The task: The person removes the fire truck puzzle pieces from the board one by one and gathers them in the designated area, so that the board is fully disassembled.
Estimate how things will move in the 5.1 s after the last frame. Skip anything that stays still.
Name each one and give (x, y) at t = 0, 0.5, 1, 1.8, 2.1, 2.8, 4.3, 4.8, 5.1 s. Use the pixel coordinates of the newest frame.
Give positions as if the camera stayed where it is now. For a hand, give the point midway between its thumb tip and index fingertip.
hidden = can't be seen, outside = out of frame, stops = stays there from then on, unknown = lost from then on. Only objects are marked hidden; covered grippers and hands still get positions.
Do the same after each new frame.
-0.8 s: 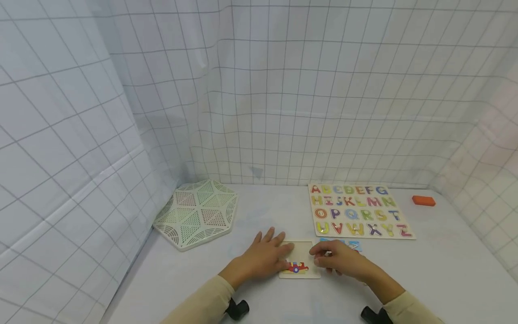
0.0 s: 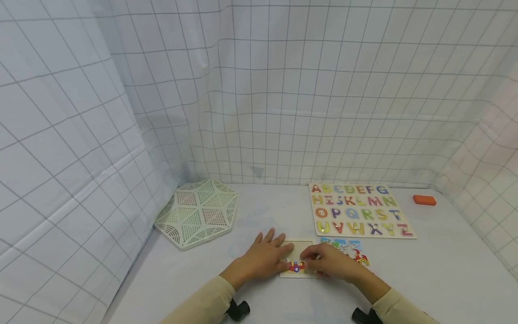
red fire truck edge puzzle piece with blue wheel: (297, 267) (297, 268) (297, 268) (304, 267) (330, 257) (347, 275) hidden hidden hidden
right hand: (293, 262) (293, 265) (294, 265) (301, 266) (325, 256) (343, 274) (282, 264) stops

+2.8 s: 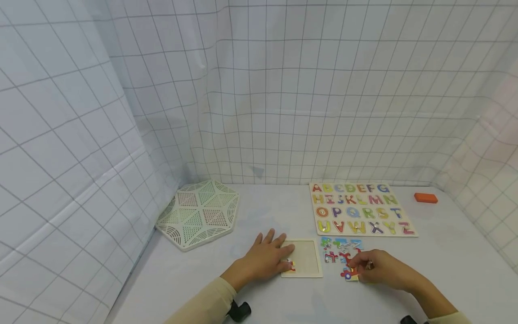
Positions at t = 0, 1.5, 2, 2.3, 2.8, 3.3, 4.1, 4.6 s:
red and white fire truck corner puzzle piece: (290, 266) (289, 265) (290, 265) (292, 264) (293, 263) (294, 263) (302, 263) (331, 269)
right hand: (345, 273) (283, 263) (282, 265) (284, 263) (284, 263) (287, 264) (295, 261) (320, 266)

